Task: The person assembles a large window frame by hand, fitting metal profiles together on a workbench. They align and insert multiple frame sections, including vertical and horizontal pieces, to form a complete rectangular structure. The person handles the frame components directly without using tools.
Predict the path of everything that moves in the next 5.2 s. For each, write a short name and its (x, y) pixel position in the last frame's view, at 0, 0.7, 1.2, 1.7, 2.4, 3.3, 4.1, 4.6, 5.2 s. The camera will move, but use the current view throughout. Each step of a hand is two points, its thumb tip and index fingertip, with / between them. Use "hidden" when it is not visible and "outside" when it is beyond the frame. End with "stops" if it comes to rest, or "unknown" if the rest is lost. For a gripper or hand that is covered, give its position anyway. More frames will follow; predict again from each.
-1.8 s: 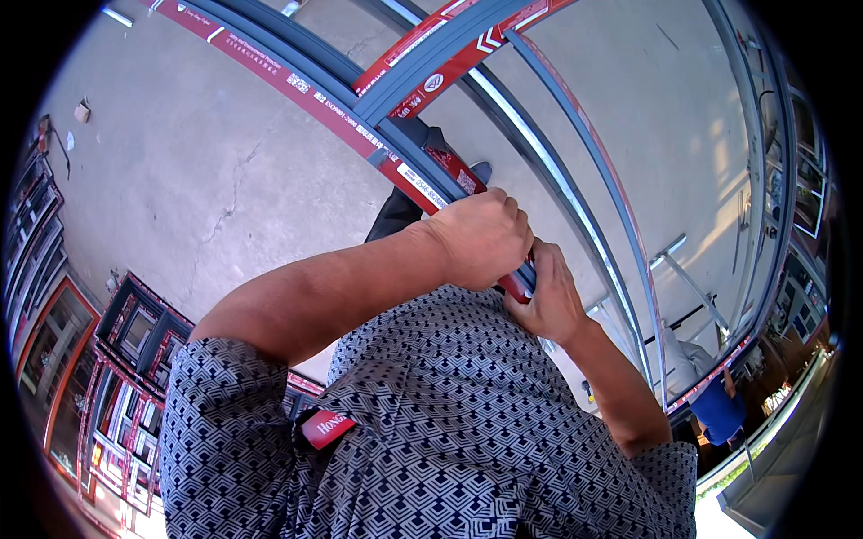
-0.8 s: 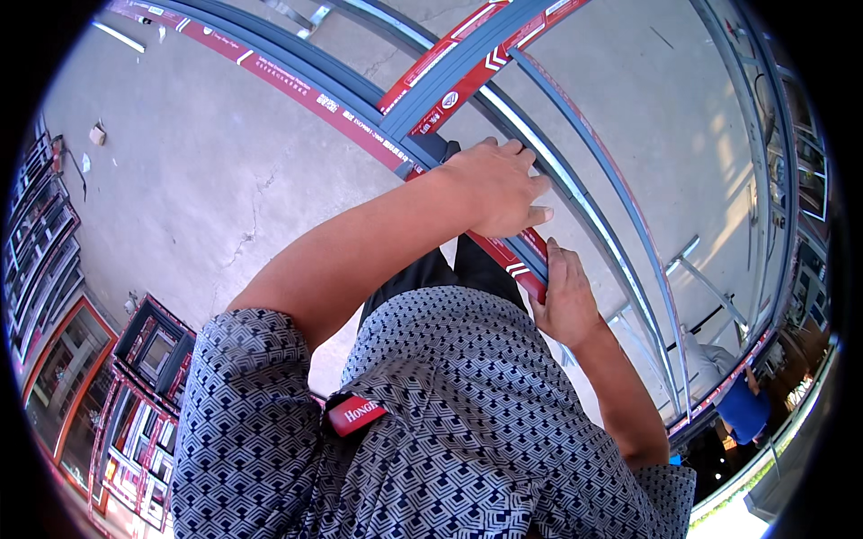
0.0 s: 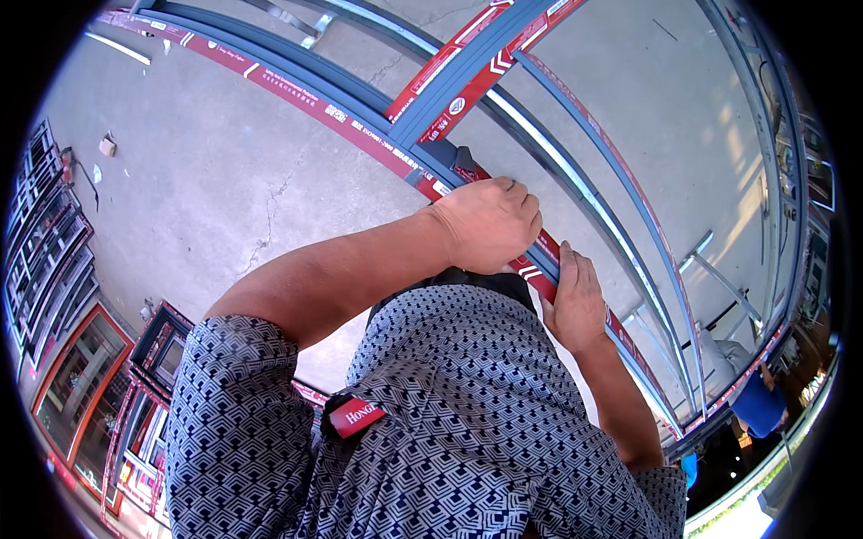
long grey bead strip with red film: (588, 288) (596, 301) (620, 330) (617, 314) (622, 292) (629, 315) (641, 339) (648, 337) (654, 350)
left hand: (501, 256)/(516, 217) (498, 256)/(522, 226) (444, 204)/(481, 172) (416, 159)/(454, 133) (544, 240)/(567, 214) (529, 241)/(564, 221) (595, 315)/(621, 299) (592, 303)/(622, 286) (627, 344)/(649, 335)
right hand: (546, 296)/(566, 242) (533, 271)/(548, 238) (548, 294)/(577, 278) (584, 306)/(610, 306) (583, 281)/(608, 283) (631, 336)/(642, 343) (636, 360)/(652, 360) (646, 366)/(662, 368) (647, 371)/(661, 371)

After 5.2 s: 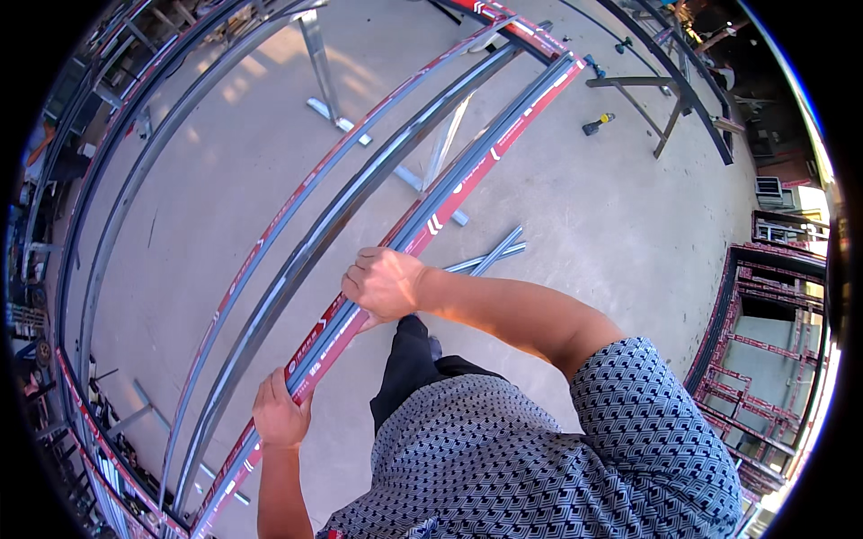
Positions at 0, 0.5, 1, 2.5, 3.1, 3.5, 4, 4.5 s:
long grey bead strip with red film: (310, 337) (320, 334) (348, 291) (344, 259) (328, 290) (304, 336) (287, 360) (276, 369)
left hand: (308, 391)/(281, 369) (308, 402)/(283, 376) (367, 313)/(344, 278) (336, 324)/(312, 291) (359, 306)/(333, 281) (370, 297)/(339, 275) (374, 293)/(341, 275) (382, 286)/(349, 273)
right hand: (363, 321)/(362, 284) (421, 241)/(425, 210) (410, 263)/(411, 227) (474, 113)/(485, 119) (448, 201)/(442, 169) (385, 159)/(398, 145) (344, 175)/(309, 178) (378, 255)/(340, 211)

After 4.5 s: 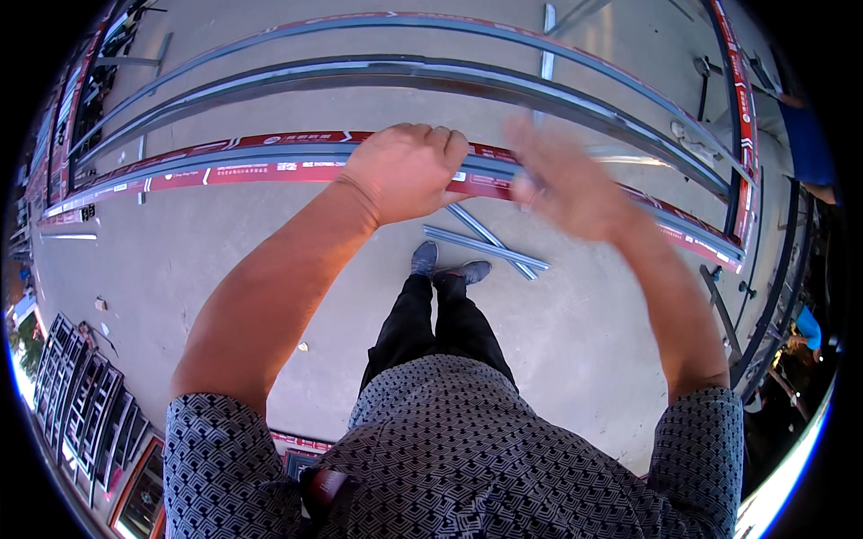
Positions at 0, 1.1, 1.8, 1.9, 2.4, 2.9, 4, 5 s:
long grey bead strip with red film: (276, 140) (194, 154) (201, 148) (199, 151) (201, 152) (272, 143) (359, 139) (440, 143)
left hand: (458, 192)/(450, 147) (280, 181)/(263, 141) (287, 176)/(264, 141) (288, 178)/(263, 141) (281, 177)/(262, 140) (267, 178)/(252, 136) (330, 175)/(313, 127) (401, 183)/(423, 134)
right hand: (512, 175)/(525, 99) (539, 202)/(542, 152) (384, 183)/(380, 137) (378, 181)/(374, 135) (390, 180)/(394, 131) (469, 191)/(491, 147) (480, 195)/(510, 157) (614, 226)/(642, 193)

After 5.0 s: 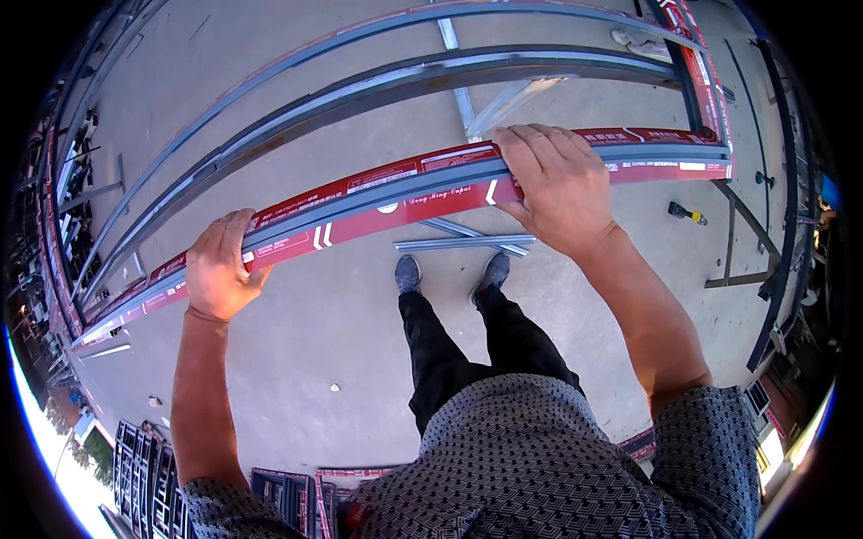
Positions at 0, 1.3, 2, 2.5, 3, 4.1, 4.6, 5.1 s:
long grey bead strip with red film: (236, 229) (304, 212) (359, 206) (221, 263) (357, 213) (522, 148) (513, 143) (463, 151)
left hand: (264, 255)/(249, 212) (392, 210)/(383, 157) (399, 201)/(394, 149) (442, 195)/(414, 148) (506, 182)/(489, 131) (544, 184)/(541, 126) (546, 188)/(549, 126) (545, 189)/(549, 125)
right hand: (502, 195)/(506, 140) (472, 187)/(488, 144) (608, 169)/(633, 132) (616, 170)/(639, 128) (603, 167)/(621, 128) (613, 163)/(619, 133) (620, 173)/(624, 135) (637, 113)/(630, 140)

